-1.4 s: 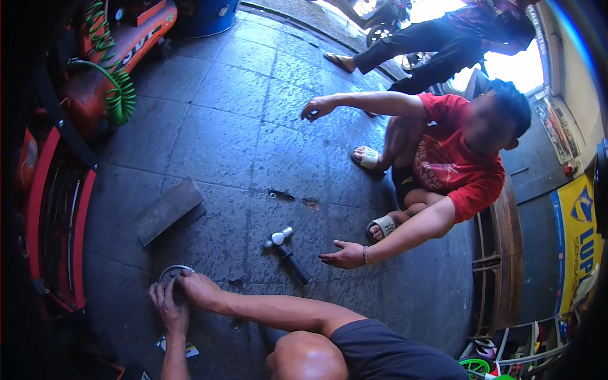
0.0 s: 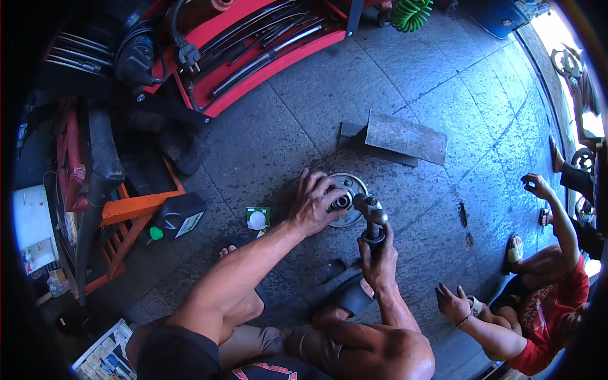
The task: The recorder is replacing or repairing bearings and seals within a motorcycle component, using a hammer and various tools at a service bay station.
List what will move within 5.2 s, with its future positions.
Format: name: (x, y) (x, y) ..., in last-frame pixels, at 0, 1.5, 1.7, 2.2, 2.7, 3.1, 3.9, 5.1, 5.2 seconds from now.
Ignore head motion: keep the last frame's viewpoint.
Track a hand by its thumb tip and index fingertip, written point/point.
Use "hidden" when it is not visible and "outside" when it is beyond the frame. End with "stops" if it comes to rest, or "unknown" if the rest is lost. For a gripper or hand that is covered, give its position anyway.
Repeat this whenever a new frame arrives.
ball-peen hammer with black handle: (373, 222) (363, 219) (362, 219) (363, 218) (365, 220) (367, 217) (362, 218) (366, 213) (363, 212)
left hand: (341, 213)/(344, 191) (342, 213)/(344, 191) (343, 212)/(345, 191) (344, 212)/(345, 183) (328, 198)/(320, 182) (333, 198)/(322, 187) stops
right hand: (360, 242)/(387, 218) (353, 240)/(377, 216) (353, 240)/(377, 217) (353, 239)/(377, 214) (354, 241)/(378, 217) (356, 237)/(381, 212) (353, 237)/(376, 213) (357, 233)/(377, 210) (359, 230)/(380, 207)

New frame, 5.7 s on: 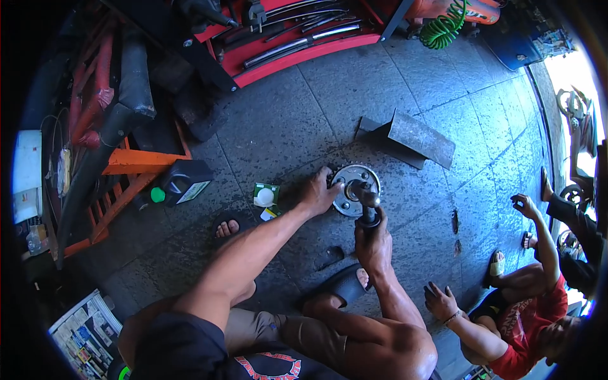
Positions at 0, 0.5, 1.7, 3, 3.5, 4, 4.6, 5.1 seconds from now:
ball-peen hammer with black handle: (369, 207) (375, 211) (375, 209) (372, 203) (364, 213) (369, 211) (396, 228) (396, 239)
left hand: (342, 184)/(330, 173) (341, 184)/(329, 173) (341, 185)/(330, 174) (341, 184)/(330, 174) (341, 184)/(330, 174) (343, 185)/(332, 174) (324, 170)/(316, 169) (286, 161)/(268, 130)
right hand: (359, 225)/(378, 207) (368, 226)/(386, 210) (365, 223)/(385, 206) (366, 221)/(382, 205) (362, 232)/(378, 215) (365, 230)/(381, 212) (388, 240)/(412, 228) (386, 250)/(413, 240)

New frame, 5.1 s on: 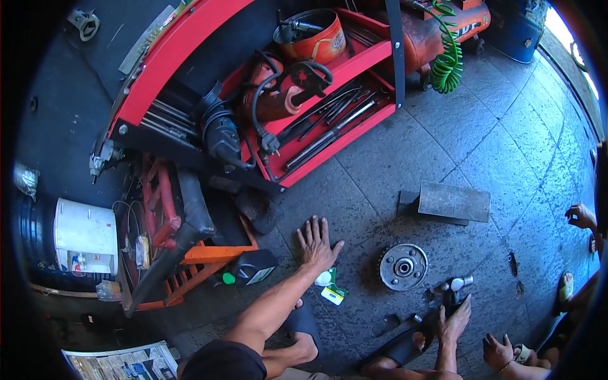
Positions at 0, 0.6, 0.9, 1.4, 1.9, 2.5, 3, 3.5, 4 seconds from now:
ball-peen hammer with black handle: (452, 297) (452, 297) (453, 297) (461, 291) (461, 291) (461, 291) (456, 297) (464, 308) (484, 309)
steel punch rod: hidden hidden hidden hidden hidden (307, 116) (383, 245) (442, 293) (425, 271)
left hand: (341, 242)/(322, 218) (343, 239)/(323, 216) (345, 237)/(325, 216) (345, 232)/(327, 216) (332, 120)/(324, 121) (317, 113)/(311, 113) (390, 251)/(392, 242) (448, 294)/(445, 289) (445, 265)/(434, 269)
right hand: (445, 308)/(472, 294) (444, 309)/(472, 293) (441, 308)/(472, 290) (445, 261)/(470, 242) (446, 264)/(461, 245) (448, 260)/(460, 241) (458, 293)/(481, 280) (455, 310)/(471, 297) (475, 326)/(482, 320)

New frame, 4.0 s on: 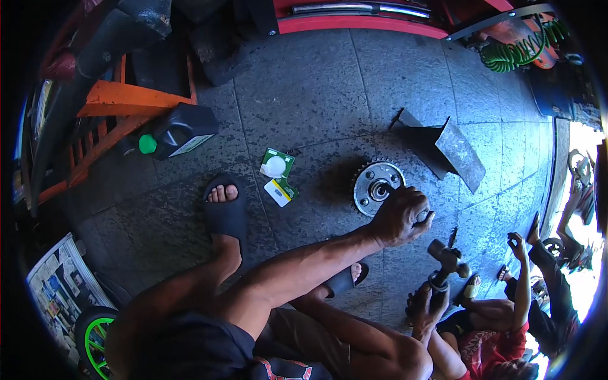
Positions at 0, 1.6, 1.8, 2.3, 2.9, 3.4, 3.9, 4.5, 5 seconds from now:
ball-peen hammer with black handle: (443, 273) (441, 264) (452, 281) (469, 288) (457, 272) (454, 259) (471, 285) (450, 272) (444, 250)
steel punch rod: (409, 208) (400, 219) (404, 221) (404, 211) (408, 204) (404, 209) (400, 211) (409, 208) (404, 204)
left hand: (431, 213)/(421, 212) (416, 229)/(410, 221) (420, 238)/(416, 233) (422, 225)/(418, 219) (426, 214)/(420, 209) (422, 223)/(415, 214) (415, 222)/(410, 216) (425, 218)/(419, 212) (422, 214)/(417, 206)
right hand: (424, 284)/(429, 279) (425, 276)/(432, 272) (432, 290)/(436, 288) (441, 291)/(444, 290) (439, 285)/(442, 282) (436, 269)/(439, 268) (435, 290)/(442, 285) (431, 281)/(434, 280) (437, 268)/(444, 264)

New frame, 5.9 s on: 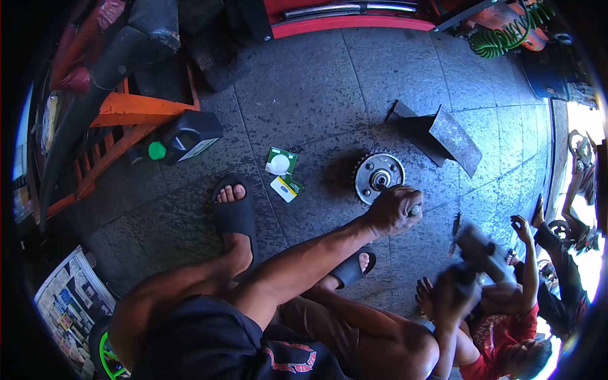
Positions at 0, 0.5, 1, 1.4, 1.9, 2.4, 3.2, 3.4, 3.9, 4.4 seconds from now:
ball-peen hammer with black handle: (472, 266) (455, 249) (441, 227) (473, 249) (462, 234) (459, 247) (455, 247) (454, 252) (441, 229) (474, 253)
steel punch rod: (404, 202) (403, 194) (399, 195) (410, 193) (411, 190) (401, 204) (404, 203) (403, 195) (399, 194) (410, 195)
left hand: (417, 211)/(412, 206) (418, 201)/(411, 197) (418, 204)/(415, 199) (428, 207)/(423, 198) (427, 200)/(421, 192) (415, 214)/(410, 210) (420, 212)/(414, 208) (419, 202)/(412, 198) (418, 202)/(414, 196) (426, 205)/(420, 198)
right hand: (444, 266)/(448, 258) (438, 262)/(443, 260) (428, 248)/(437, 242) (454, 258)/(457, 255) (443, 245)/(449, 236) (442, 260)/(446, 257) (437, 260)/(444, 257) (436, 263)/(440, 263) (431, 247)/(439, 235) (457, 263)/(462, 256)

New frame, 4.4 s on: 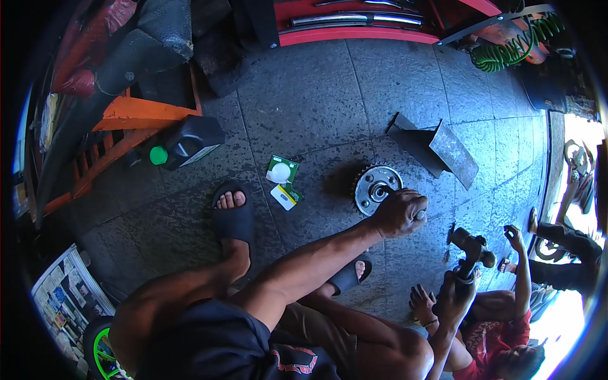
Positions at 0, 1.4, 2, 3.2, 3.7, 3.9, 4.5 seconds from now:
ball-peen hammer with black handle: (468, 263) (441, 258) (437, 286) (438, 271) (447, 245) (442, 250) (434, 258)
steel punch rod: (408, 206) (383, 193) hidden (376, 193) (391, 190) (392, 191) hidden
left hand: (423, 216)/(418, 209) (379, 202)/(391, 192) (376, 204)/(389, 198) (379, 209)/(386, 204) (390, 200)/(398, 193) (390, 200)/(398, 192) (380, 193)/(390, 187)
right hand: (451, 272)/(456, 265) (421, 279)/(434, 267) (420, 288)/(449, 271) (418, 294)/(448, 271) (429, 269)/(448, 256) (427, 273)/(444, 259) (421, 275)/(445, 259)

